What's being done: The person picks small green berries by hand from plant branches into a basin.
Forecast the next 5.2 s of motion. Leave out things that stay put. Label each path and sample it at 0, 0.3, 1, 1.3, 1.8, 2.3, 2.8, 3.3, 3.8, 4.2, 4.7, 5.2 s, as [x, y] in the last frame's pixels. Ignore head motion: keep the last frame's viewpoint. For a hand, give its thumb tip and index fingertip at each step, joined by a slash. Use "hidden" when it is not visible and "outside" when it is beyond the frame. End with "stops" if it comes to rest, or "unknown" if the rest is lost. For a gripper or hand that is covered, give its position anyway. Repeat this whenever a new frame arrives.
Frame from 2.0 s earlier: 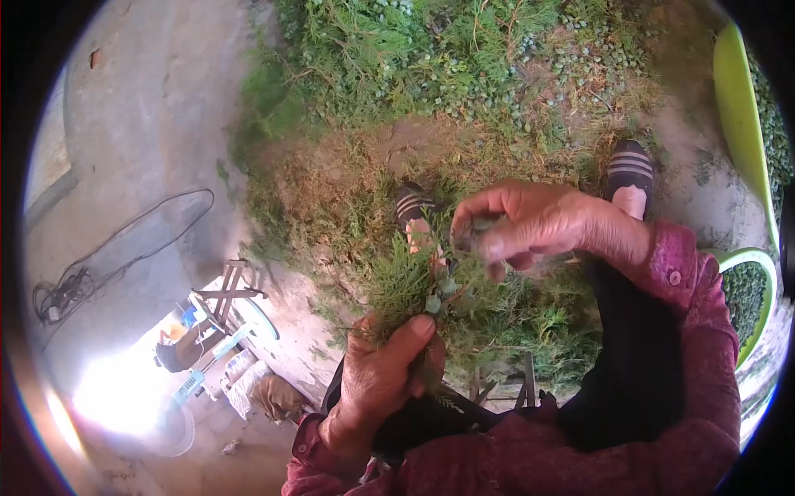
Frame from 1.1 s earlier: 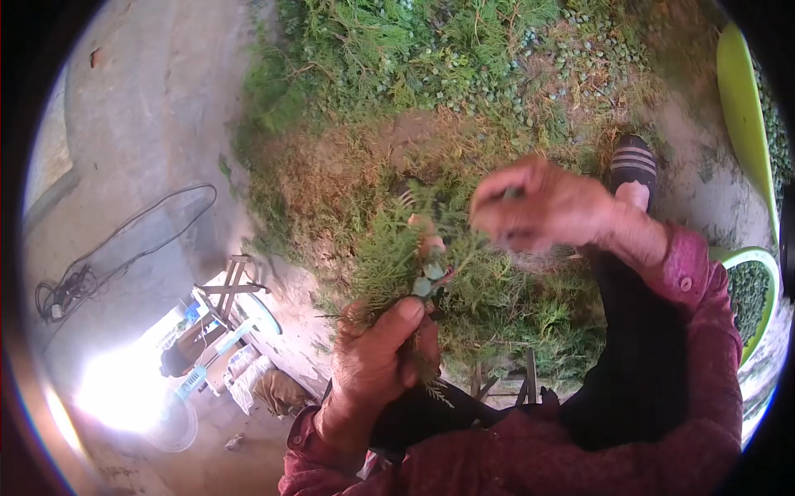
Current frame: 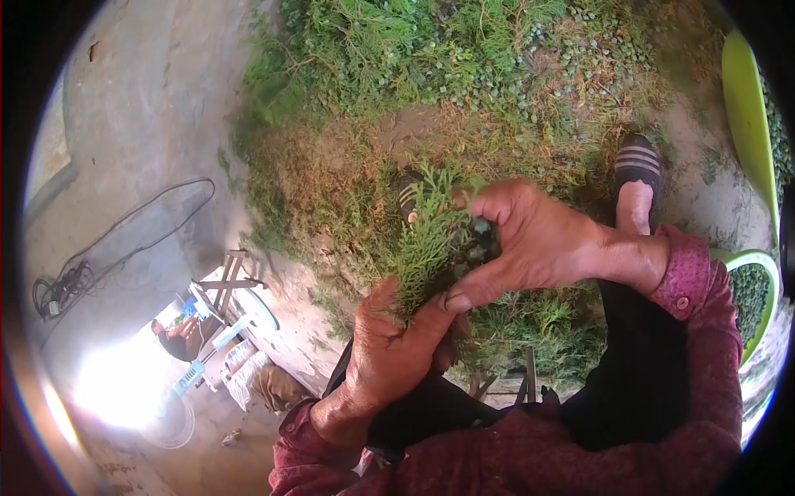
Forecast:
green cypress sprig: [431, 243] [438, 247] [430, 251] [438, 242] [379, 174] [383, 166] stops
handful of small green berries: [479, 238] [495, 234] hidden hidden hidden hidden hidden hidden hidden hidden hidden hidden
handful of small green berries: hidden hidden hidden hidden hidden hidden hidden [581, 191] [566, 186] [555, 182] [540, 178] [543, 185]
left hand: [455, 293]/[461, 292] [455, 296]/[462, 298] [427, 285]/[449, 289] [449, 279]/[463, 285] [369, 201]/[357, 187] [496, 234]/[506, 199] [489, 236]/[508, 207] [477, 265]/[479, 247] [485, 255]/[491, 231] [507, 232]/[509, 203] [531, 203]/[527, 170] [531, 191]/[530, 188]
right hand: [451, 289]/[445, 247] [465, 274]/[473, 280] [513, 240]/[488, 237] [482, 288]/[473, 271] [754, 289]/[752, 288] [715, 237]/[722, 214] [556, 193]/[550, 182] [572, 170]/[568, 177] [568, 203]/[571, 198] [552, 201]/[546, 202] [555, 128]/[518, 166] [548, 149]/[522, 172]

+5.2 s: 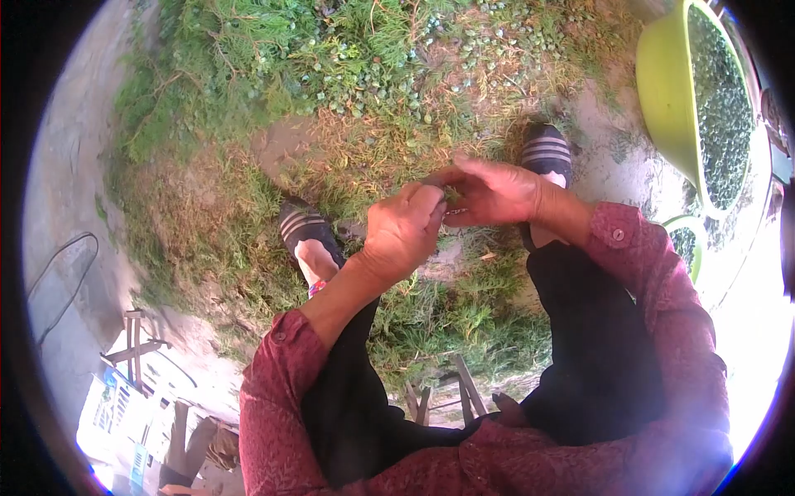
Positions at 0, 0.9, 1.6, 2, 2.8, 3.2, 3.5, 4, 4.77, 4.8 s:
handful of small green berries: [452, 196] [482, 189] hidden hidden hidden hidden hidden [459, 210] [454, 193] [454, 192]
left hand: [439, 206]/[438, 202] [431, 218]/[421, 208] [426, 235]/[418, 227] [425, 237]/[416, 228] [429, 240]/[419, 231] [427, 239]/[418, 230] [429, 241]/[419, 231] [447, 240]/[439, 203] [431, 219]/[428, 198] [427, 220]/[427, 195]
right hand: [456, 155]/[425, 184] [477, 176]/[465, 174] [500, 126]/[507, 112] [500, 192]/[496, 183] [482, 195]/[489, 184] [475, 194]/[474, 184] [472, 198]/[473, 194] [462, 204]/[456, 212] [444, 159]/[434, 194] [444, 159]/[434, 194]

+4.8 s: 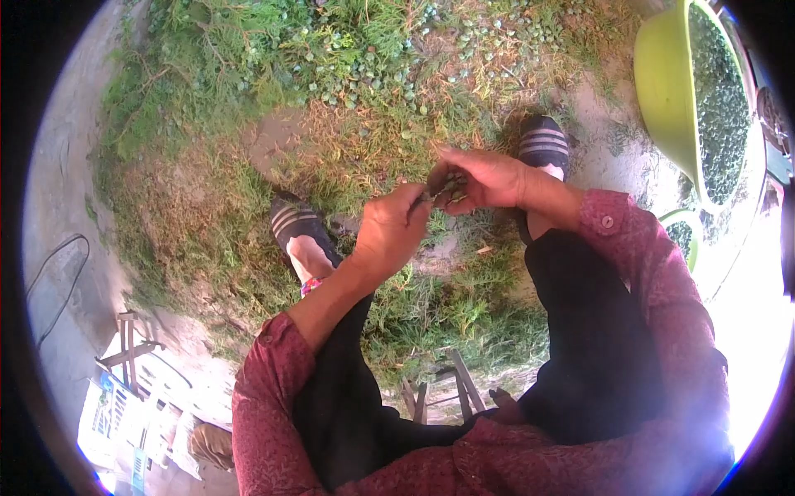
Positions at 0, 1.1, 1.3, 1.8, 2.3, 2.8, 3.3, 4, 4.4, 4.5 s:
handful of small green berries: [452, 185] [492, 151] [499, 145] hidden hidden hidden [451, 161] hidden hidden hidden
left hand: [425, 214]/[423, 188] [440, 237]/[436, 217] [438, 239]/[434, 219] [438, 243]/[433, 225] [433, 222]/[420, 193] [435, 239]/[425, 218] [427, 239]/[419, 218] [406, 213]/[405, 216] [416, 239]/[408, 227] [416, 235]/[407, 224]
right hand: [442, 151]/[431, 187] [480, 143]/[479, 145] [492, 135]/[488, 138] [446, 172]/[445, 166] [449, 184]/[445, 181] [409, 141]/[415, 131] [438, 147]/[432, 160] [414, 198]/[404, 203] [399, 154]/[407, 148] [405, 160]/[411, 151]

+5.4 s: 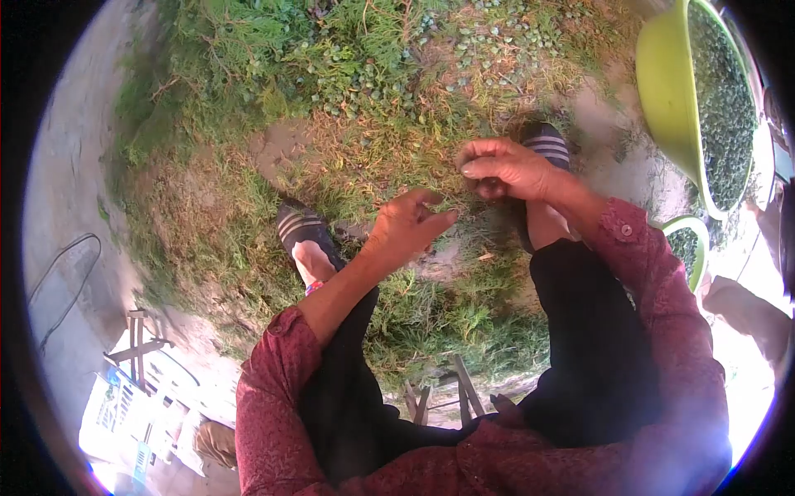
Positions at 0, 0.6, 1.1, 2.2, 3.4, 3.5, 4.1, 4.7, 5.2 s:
left hand: [447, 217]/[442, 217] [456, 224]/[448, 224] [439, 214]/[430, 212] [411, 179]/[417, 173] [435, 256]/[446, 233] [420, 258]/[429, 222] [424, 258]/[427, 227] [423, 255]/[423, 230] [429, 258]/[428, 232]
right hand: [467, 168]/[464, 170] [473, 138]/[475, 138] [460, 142]/[464, 137] [431, 189]/[437, 185] [603, 177]/[598, 175] [676, 245]/[671, 244] [495, 124]/[500, 114] [502, 123]/[497, 112] [473, 139]/[471, 130]

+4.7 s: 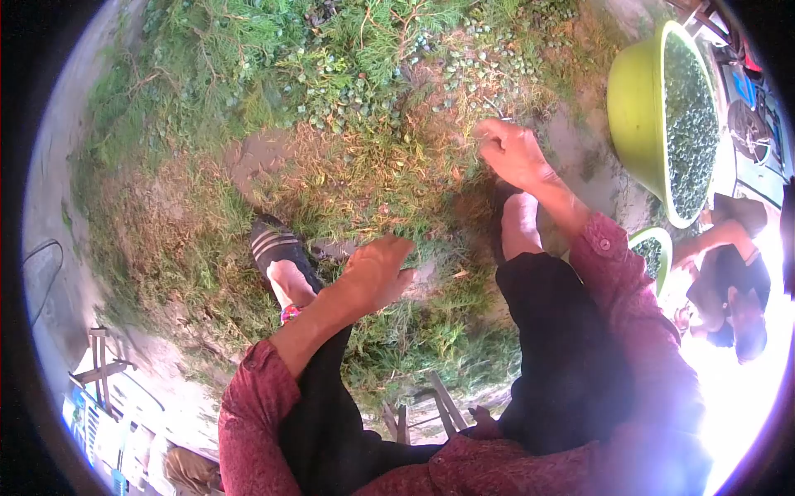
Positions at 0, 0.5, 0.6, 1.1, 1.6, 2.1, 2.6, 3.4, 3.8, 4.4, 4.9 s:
left hand: [409, 273]/[408, 248] [415, 276]/[413, 250] [412, 273]/[409, 249] [414, 270]/[410, 246] [421, 254]/[412, 217] [417, 260]/[407, 232] [412, 263]/[399, 244] [397, 222]/[407, 233] [403, 229]/[407, 240] [407, 267]/[412, 245] [408, 266]/[404, 249]
right hand: [486, 145]/[482, 134] [456, 159]/[455, 151] [467, 165]/[464, 164] [452, 190]/[449, 180] [452, 208]/[448, 207] [423, 139]/[421, 132] [437, 166]/[435, 159] [405, 224]/[405, 218] [405, 206]/[403, 211] [431, 193]/[434, 182] [399, 177]/[400, 171]

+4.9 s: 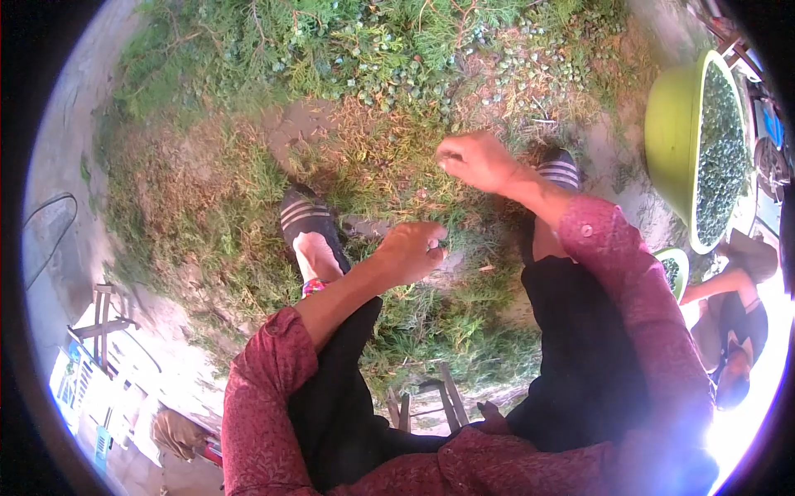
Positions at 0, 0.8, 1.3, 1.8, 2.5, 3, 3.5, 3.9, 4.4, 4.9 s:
handful of small green berries: hidden hidden [451, 185] hidden hidden [471, 149] [487, 154] [510, 162] [529, 175] hidden
left hand: [442, 253]/[439, 236] [440, 245]/[436, 231] [442, 216]/[434, 202] [441, 227]/[431, 214] [439, 226]/[429, 215] [442, 193]/[432, 173] [481, 175]/[480, 167] [479, 163]/[472, 164] [462, 252]/[457, 241] [412, 223]/[402, 193]
right hand: [445, 163]/[445, 157] [447, 175]/[451, 166] [441, 167]/[430, 181] [444, 160]/[446, 150] [452, 133]/[456, 122] [486, 105]/[446, 127] [530, 105]/[455, 138] [546, 114]/[487, 141] [524, 155]/[511, 159] [495, 106]/[504, 96]

